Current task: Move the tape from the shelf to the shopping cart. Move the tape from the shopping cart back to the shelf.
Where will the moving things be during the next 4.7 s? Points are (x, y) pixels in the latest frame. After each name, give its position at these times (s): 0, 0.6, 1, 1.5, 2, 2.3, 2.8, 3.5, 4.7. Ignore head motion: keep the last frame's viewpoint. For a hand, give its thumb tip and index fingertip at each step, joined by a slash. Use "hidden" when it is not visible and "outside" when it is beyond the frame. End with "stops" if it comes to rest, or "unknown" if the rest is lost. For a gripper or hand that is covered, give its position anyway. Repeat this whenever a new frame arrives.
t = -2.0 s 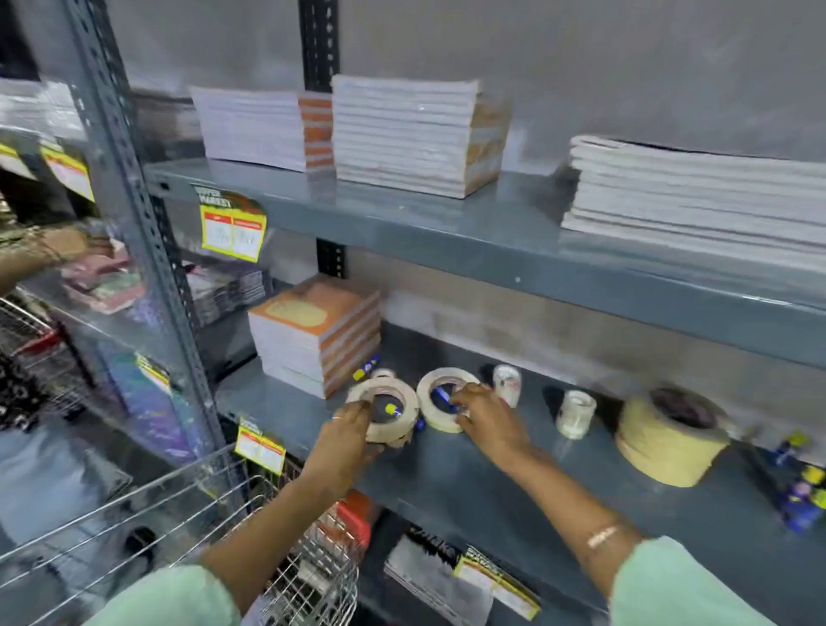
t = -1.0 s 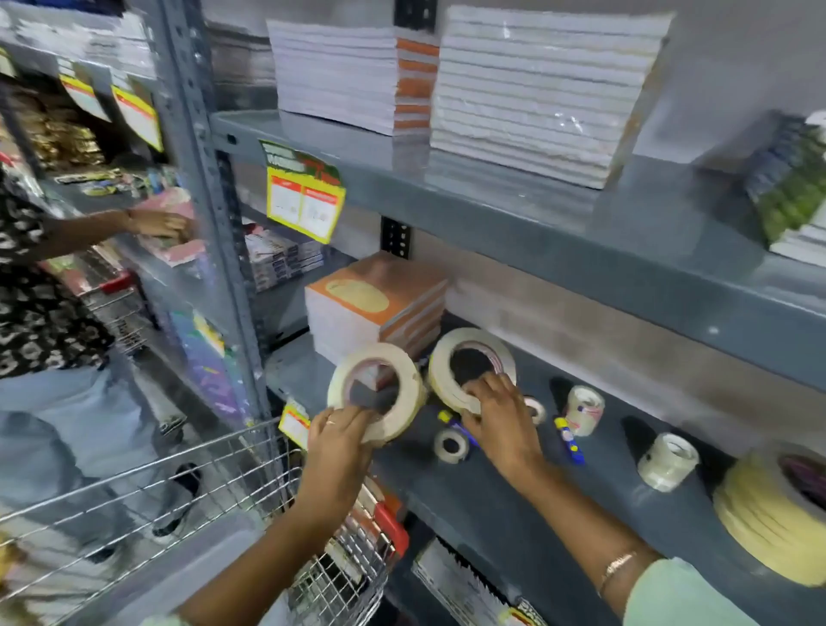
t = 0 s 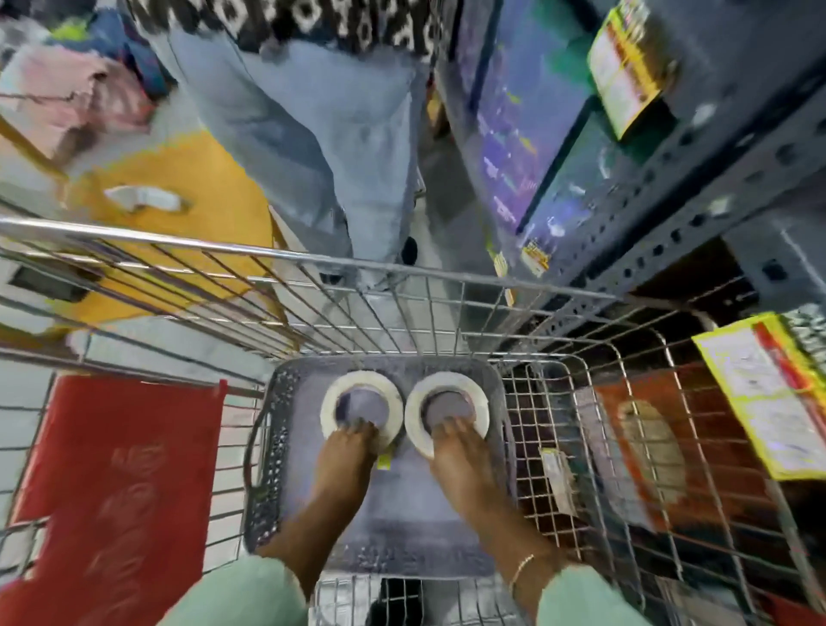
large masking tape roll: (361, 409) (393, 447) hidden hidden hidden hidden hidden hidden hidden
small clear tape roll: outside outside outside outside outside outside outside outside (401, 501)
small clear tape roll: hidden hidden hidden outside outside outside outside outside (448, 504)
small clear tape roll: outside outside outside outside outside outside outside outside (401, 508)
small clear tape roll: outside outside outside outside outside outside outside outside (448, 509)
left hand: (361, 468)/(363, 461) (433, 426)/(399, 396) outside outside outside outside outside outside (401, 522)/(402, 478)
right hand: (427, 511)/(436, 469) (504, 411)/(487, 405) outside outside outside outside outside outside (455, 506)/(438, 473)

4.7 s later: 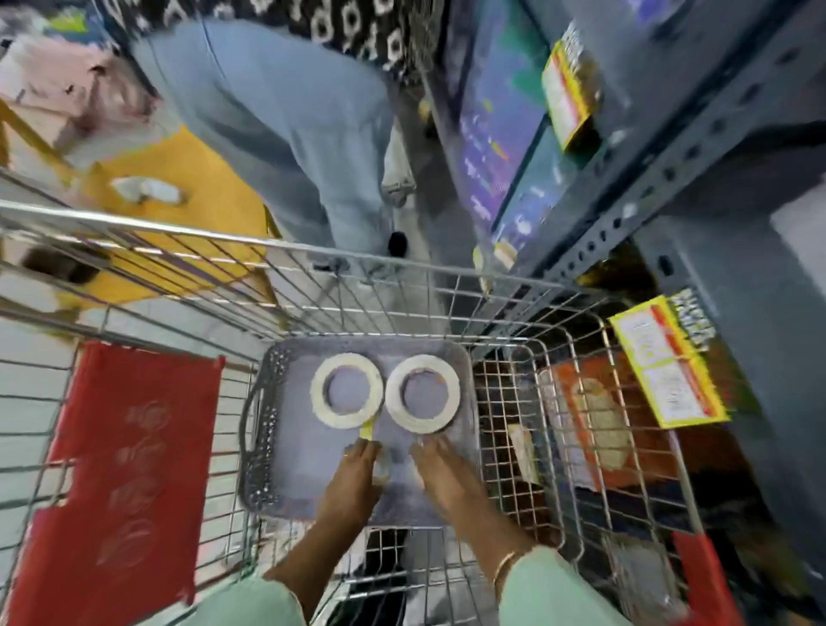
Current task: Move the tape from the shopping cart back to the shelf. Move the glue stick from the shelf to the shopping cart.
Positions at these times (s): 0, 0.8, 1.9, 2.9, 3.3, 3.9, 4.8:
blue glue stick with yellow cap: outside outside outside (281, 453) (287, 462) hidden hidden
blue glue stick with yellow cap: outside outside outside (313, 457) (302, 466) hidden hidden
left hand: (377, 483)/(380, 446) (418, 459)/(391, 416) outside (276, 447)/(275, 452) (288, 462)/(284, 466) outside outside
right hand: (425, 469)/(412, 442) (457, 440)/(446, 406) outside (319, 441)/(322, 444) (311, 451)/(304, 459) outside outside

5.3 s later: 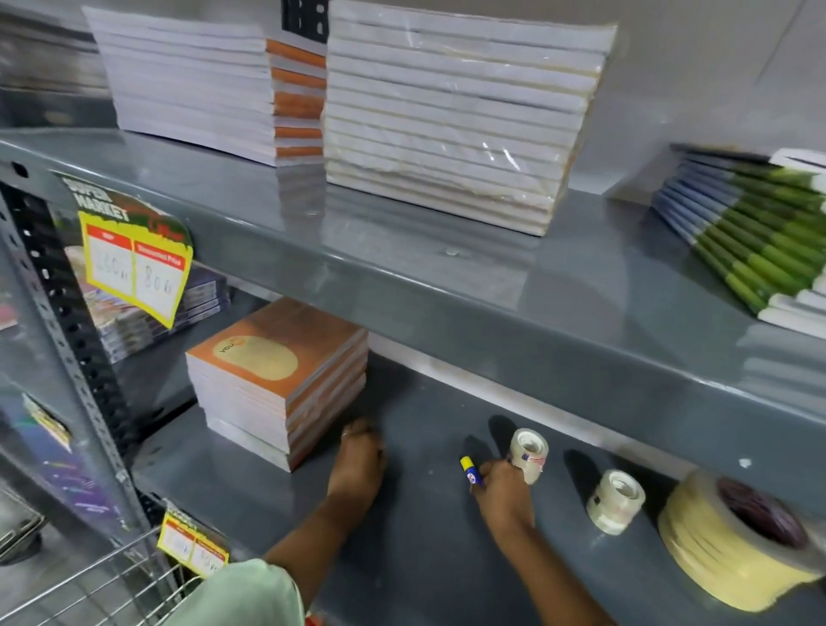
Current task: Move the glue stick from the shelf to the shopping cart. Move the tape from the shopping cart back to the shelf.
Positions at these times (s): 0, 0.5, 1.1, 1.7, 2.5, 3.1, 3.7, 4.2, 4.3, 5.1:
large masking tape roll: outside outside outside outside outside outside (495, 575) (547, 592) (544, 590) (537, 585)
large masking tape roll: outside outside outside outside outside (98, 596) outside outside outside (549, 572)
blue glue stick with yellow cap: hidden (321, 457) outside outside outside stops
blue glue stick with yellow cap: (472, 472) (369, 462) outside outside outside stops
left hand: (373, 454)/(376, 449) (307, 487)/(310, 483) outside outside outside outside outside/(506, 597) (531, 582)/(507, 514) (505, 564)/(480, 498) (478, 549)/(469, 496)
right hand: (477, 478)/(479, 481) (357, 475)/(351, 474) outside outside outside outside outside/(627, 611) outside/(660, 610) outside/(660, 614) (523, 622)/(526, 561)

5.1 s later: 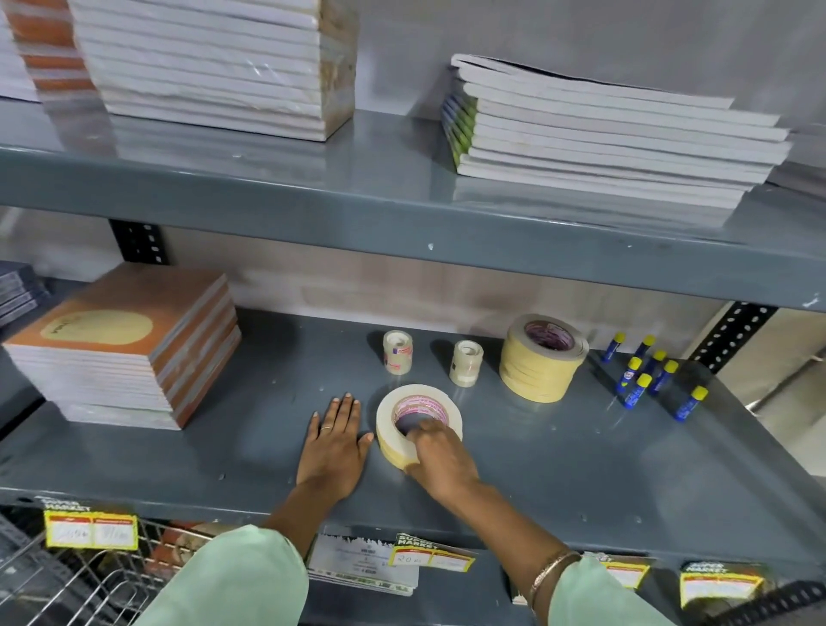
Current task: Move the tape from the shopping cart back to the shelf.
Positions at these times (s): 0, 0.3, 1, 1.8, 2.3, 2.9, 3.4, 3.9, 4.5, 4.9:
large masking tape roll: (416, 432) (458, 365) (553, 337) hidden hidden hidden (555, 335) stops
large masking tape roll: (419, 418) (461, 351) (558, 323) hidden hidden hidden (561, 322) stops
small clear tape roll: outside outside outside outside outside outside (324, 444) (335, 442) stops
small clear tape roll: outside outside outside outside outside (82, 573) (378, 412) (403, 422) (398, 327) (394, 327)
small clear tape roll: outside outside outside outside outside outside (325, 450) (336, 451) stops
small clear tape roll: outside outside outside outside outside (79, 583) (376, 418) (401, 430) (395, 336) (392, 335)
left hand: (369, 427)/(356, 393) (369, 426)/(355, 393) (374, 426)/(356, 391) outside outside outside (321, 448)/(320, 431) (310, 409)/(292, 380) (303, 418)/(287, 386) (301, 418)/(286, 386)
right hand: (409, 459)/(406, 421) (449, 394)/(451, 372) (533, 349)/(547, 313) outside outside (98, 590)/(69, 561) (382, 430)/(381, 406) (398, 442)/(391, 390) (397, 342)/(392, 319) (392, 339)/(384, 318)

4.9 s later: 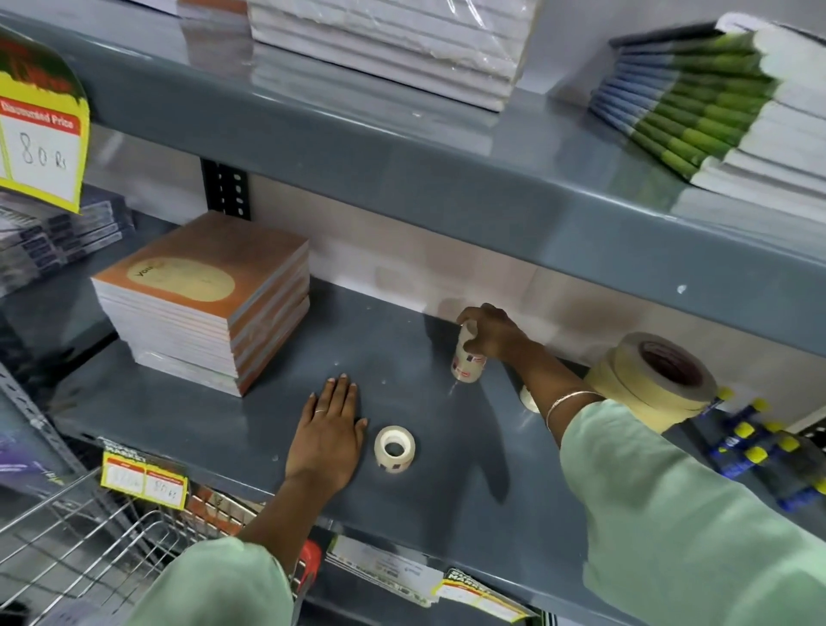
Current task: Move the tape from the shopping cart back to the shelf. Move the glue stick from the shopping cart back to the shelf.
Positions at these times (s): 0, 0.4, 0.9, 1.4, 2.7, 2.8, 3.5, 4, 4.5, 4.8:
small clear tape roll: (395, 447) (395, 447) (396, 451) (554, 354) hidden hidden hidden hidden hidden (551, 365)
small clear tape roll: (395, 457) (395, 457) (393, 461) (549, 364) hidden hidden hidden hidden hidden (547, 376)
blue glue stick with yellow cap: outside outside outside outside outside outside outside outside (598, 410) (780, 516)
blue glue stick with yellow cap: outside outside outside outside outside outside outside outside (687, 376) outside
left hand: (362, 411)/(351, 374) (364, 411)/(351, 374) (363, 412)/(351, 375) (364, 411)/(351, 373) outside outside outside outside (598, 432)/(604, 425) (758, 523)/(776, 533)
right hand: (469, 345)/(462, 319) (439, 344)/(447, 302) (394, 477)/(393, 434) (544, 371)/(553, 350) outside outside outside (25, 535)/(34, 526) (673, 390)/(674, 381) outside

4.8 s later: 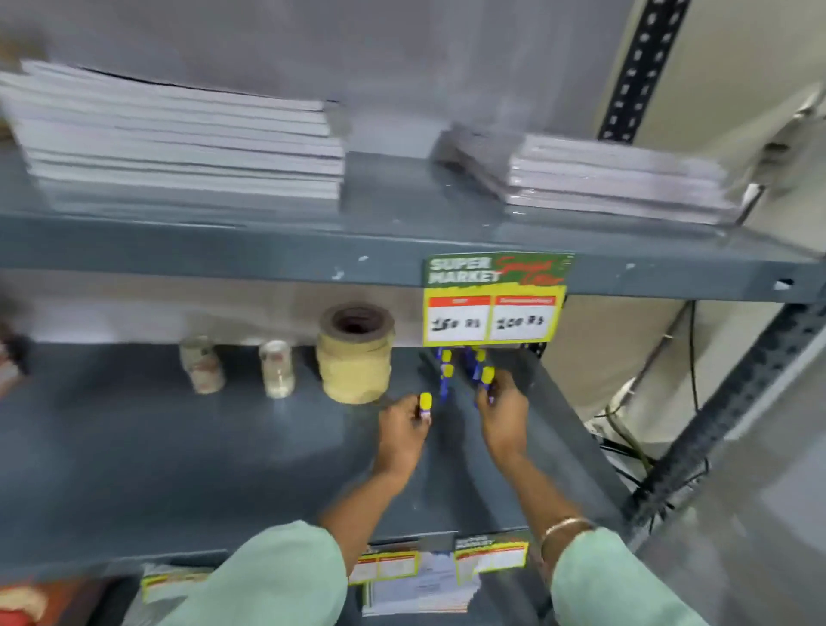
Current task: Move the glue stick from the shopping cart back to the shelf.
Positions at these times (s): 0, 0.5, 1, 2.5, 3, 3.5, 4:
blue glue stick with yellow cap: hidden hidden hidden outside outside outside (218, 414)
blue glue stick with yellow cap: hidden hidden hidden outside outside outside (323, 365)
blue glue stick with yellow cap: (425, 407) (455, 422) stops
blue glue stick with yellow cap: (487, 382) (505, 419) stops
left hand: (422, 418)/(428, 421) (455, 426)/(453, 434) (448, 433)/(428, 404) outside outside outside (180, 438)/(153, 447)
right hand: (486, 392)/(486, 388) (505, 428)/(503, 427) (489, 402)/(522, 378) outside outside outside (285, 396)/(281, 391)

